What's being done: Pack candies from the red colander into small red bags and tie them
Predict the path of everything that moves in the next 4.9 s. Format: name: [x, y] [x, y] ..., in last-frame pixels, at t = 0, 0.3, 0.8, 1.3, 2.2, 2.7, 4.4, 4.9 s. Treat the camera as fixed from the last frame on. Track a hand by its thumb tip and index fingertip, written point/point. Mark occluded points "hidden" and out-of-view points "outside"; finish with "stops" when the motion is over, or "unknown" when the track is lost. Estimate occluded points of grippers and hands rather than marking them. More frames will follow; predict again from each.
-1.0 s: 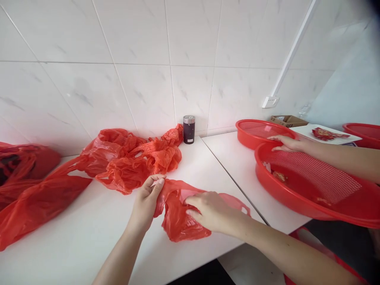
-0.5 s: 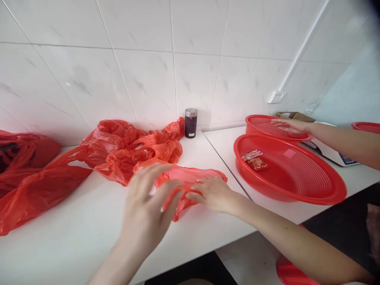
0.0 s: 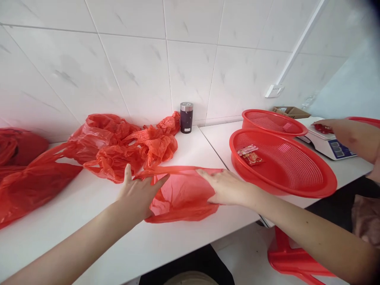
small red plastic bag: [181, 195] [197, 185] [188, 194] [196, 199] [191, 194] stops
bunch of pink and red candy packets: [250, 155] [250, 155] [242, 152] [244, 129] [189, 183] [192, 181] [190, 183] [188, 183]
dark wrapped candies: hidden hidden [235, 151] [235, 151] [235, 151] [228, 151] [198, 192] [196, 192]
left hand: [149, 206]/[165, 176] [171, 194]/[178, 185] [163, 188]/[164, 179] [171, 185]/[169, 168] [171, 196]/[169, 163] [173, 190]/[170, 163] [174, 187]/[162, 159] [169, 181]/[169, 164]
right hand: [209, 200]/[198, 170] [238, 147]/[233, 137] [245, 162]/[237, 148] [238, 137]/[237, 133] [218, 135]/[218, 136] [229, 155]/[227, 152] [240, 166]/[238, 163] [224, 157]/[223, 151]

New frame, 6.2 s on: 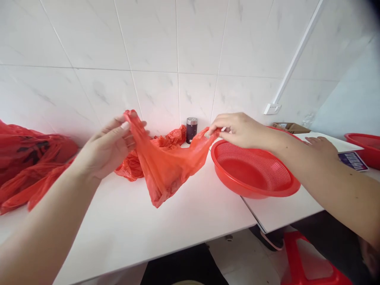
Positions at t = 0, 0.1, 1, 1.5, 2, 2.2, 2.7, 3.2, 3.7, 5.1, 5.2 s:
small red plastic bag: [168, 168] [171, 170] [158, 180] [153, 162] [163, 171] [164, 176] [160, 170] [172, 171] [180, 183] [170, 178] [171, 178]
left hand: [133, 124]/[138, 121] [153, 134]/[160, 127] [158, 139]/[158, 151] [155, 136]/[156, 140] [143, 150]/[158, 142] [144, 156]/[161, 140] [152, 154]/[159, 144] [149, 190]/[158, 189] [172, 173]/[176, 176] [144, 173]/[146, 184] [144, 178]/[148, 185]
right hand: [220, 131]/[209, 135] [209, 128]/[198, 126] [163, 142]/[160, 137] [162, 161]/[162, 160] [161, 139]/[153, 140] [162, 140]/[163, 146] [160, 147]/[163, 147] [176, 148]/[173, 149] [186, 161]/[181, 159] [194, 160]/[190, 161] [193, 160]/[189, 159]

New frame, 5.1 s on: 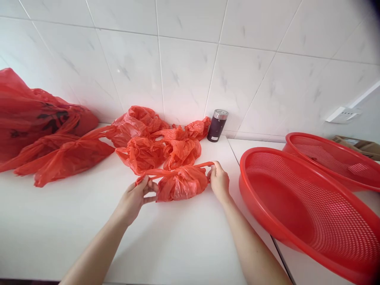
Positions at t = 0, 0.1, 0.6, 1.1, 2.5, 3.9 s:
small red plastic bag: [181, 184] [182, 185] [186, 184] [188, 192] [84, 155] [93, 156]
left hand: [150, 174]/[151, 187] [149, 180]/[153, 189] [179, 174]/[184, 168] [180, 186]/[184, 183] [113, 166]/[111, 165] [87, 149]/[83, 148]
right hand: [214, 166]/[208, 166] [214, 167]/[208, 164] [199, 176]/[196, 169] [207, 186]/[201, 186] [204, 177]/[200, 177] [202, 178]/[200, 178]

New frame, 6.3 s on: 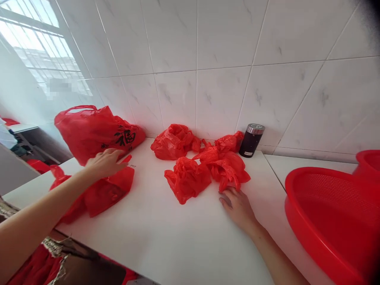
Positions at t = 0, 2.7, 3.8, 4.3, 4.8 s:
small red plastic bag: [188, 179] [215, 211] hidden hidden [251, 254]
bunch of red and gold candy packets: hidden hidden hidden [351, 223] [373, 173]
right hand: [223, 197]/[220, 195] [328, 274]/[355, 226] [369, 220]/[336, 192] [339, 230]/[326, 202] outside/[357, 145]

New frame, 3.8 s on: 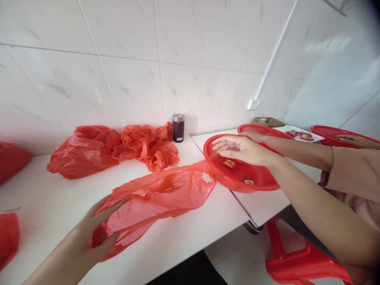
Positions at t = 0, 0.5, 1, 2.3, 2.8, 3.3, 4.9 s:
small red plastic bag: hidden hidden [190, 208] [170, 216] [170, 218] [167, 219] [167, 229]
bunch of red and gold candy packets: [229, 163] [226, 161] [217, 130] [182, 201] [183, 203] [183, 205] [178, 212]
dark brown candy packet: [249, 181] [249, 181] [249, 181] hidden hidden [210, 147] [161, 230]
right hand: [222, 153]/[213, 145] [226, 167]/[220, 155] [223, 125]/[214, 118] unknown

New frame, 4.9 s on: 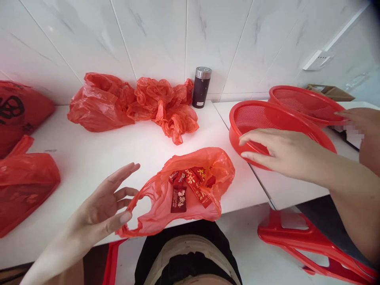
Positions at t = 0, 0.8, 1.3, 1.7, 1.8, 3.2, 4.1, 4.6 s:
small red plastic bag: [181, 192] [180, 173] [180, 158] [168, 153] [169, 150] [149, 166] [136, 140] [166, 133]
bunch of red and gold candy packets: [196, 183] [207, 172] [215, 163] hidden hidden hidden hidden hidden
dark brown candy packet: [179, 199] [186, 186] [191, 177] hidden hidden hidden hidden hidden
right hand: [246, 156]/[243, 149] [242, 188]/[227, 183] [233, 121]/[239, 123] [234, 110]/[236, 115] [241, 97]/[241, 102] [121, 55]/[105, 34] [175, 104]/[168, 109] [163, 88]/[151, 82]

